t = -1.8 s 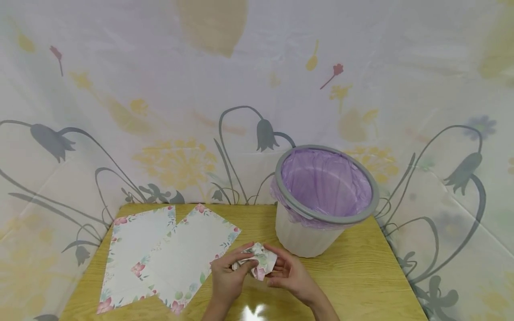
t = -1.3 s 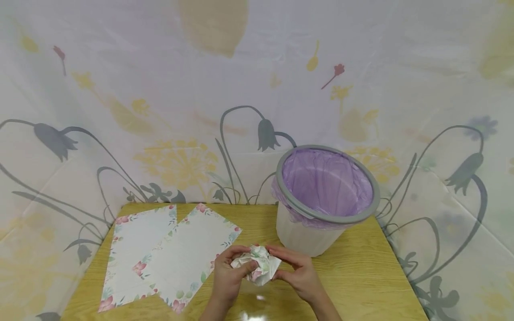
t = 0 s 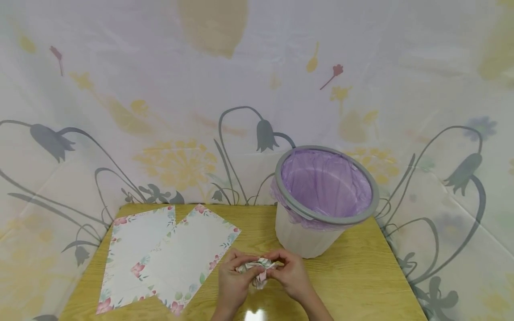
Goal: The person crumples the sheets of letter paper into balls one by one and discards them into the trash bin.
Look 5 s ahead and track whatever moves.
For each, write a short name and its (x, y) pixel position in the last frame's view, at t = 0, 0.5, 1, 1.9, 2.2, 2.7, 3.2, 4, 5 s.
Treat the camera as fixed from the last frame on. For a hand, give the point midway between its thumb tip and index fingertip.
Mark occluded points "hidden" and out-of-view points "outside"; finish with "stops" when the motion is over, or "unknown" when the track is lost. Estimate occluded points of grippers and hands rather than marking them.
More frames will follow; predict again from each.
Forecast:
left hand: (264, 262) (261, 258) (256, 264) (262, 257) (260, 256) (263, 260) (257, 254) (257, 252) (263, 259)

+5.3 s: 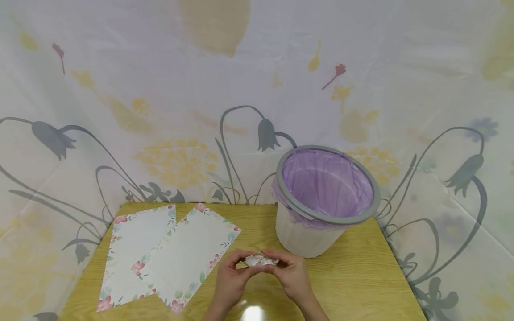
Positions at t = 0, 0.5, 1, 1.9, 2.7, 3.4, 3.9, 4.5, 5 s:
crumpled floral letter paper: (259, 260) (259, 260) (257, 259) (256, 259) (253, 258) (256, 224) (273, 190) (309, 171) (330, 166)
left hand: (262, 259) (258, 258) (255, 257) (254, 257) (251, 255) (255, 223) (269, 188) (306, 169) (329, 163)
right hand: (265, 258) (275, 251) (315, 244) (378, 222) (375, 197) stops

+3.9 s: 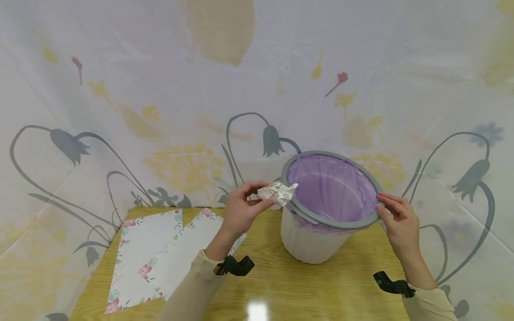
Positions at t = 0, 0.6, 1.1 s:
crumpled floral letter paper: (278, 193) (313, 175) (334, 170)
left hand: (274, 192) (310, 173) (333, 167)

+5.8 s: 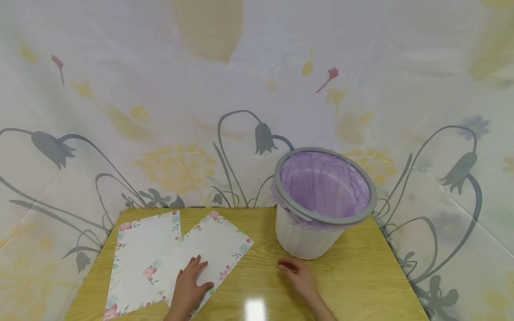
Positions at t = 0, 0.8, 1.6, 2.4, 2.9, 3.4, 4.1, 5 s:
floral-bordered letter paper sheet: (201, 262) (225, 267) (229, 268) (228, 273) (237, 273) (239, 274) (242, 271) (241, 269)
left hand: (213, 272) (233, 282) (233, 279) (213, 270) (215, 268) (225, 260) (244, 256) (240, 248)
right hand: (281, 261) (273, 257) (267, 258) (269, 260) (270, 260) (260, 256) (247, 261) (248, 267)

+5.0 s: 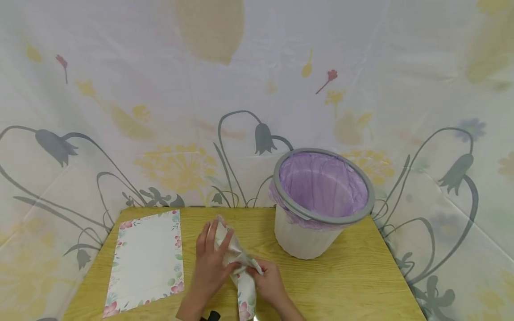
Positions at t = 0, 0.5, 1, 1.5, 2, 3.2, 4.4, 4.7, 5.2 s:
floral-bordered letter paper sheet: (239, 265) (243, 265) (243, 264) (234, 254) (239, 247) (252, 255) stops
left hand: (239, 247) (244, 257) (243, 258) (232, 251) (225, 250) (244, 266) (236, 249) stops
right hand: (246, 266) (248, 263) (251, 262) (259, 251) (265, 250) (256, 255) stops

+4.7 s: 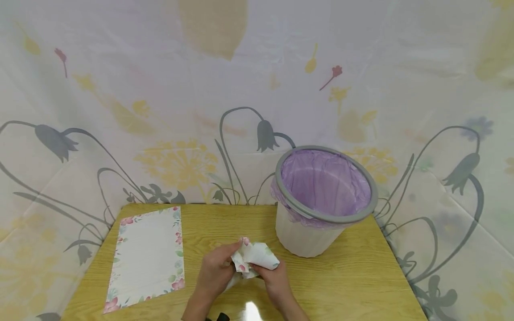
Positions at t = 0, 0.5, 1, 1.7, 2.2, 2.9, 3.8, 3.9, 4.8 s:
left hand: (243, 249) (240, 250) (239, 246) (248, 254) (244, 253) (254, 252) (247, 254) (249, 255) (258, 253)

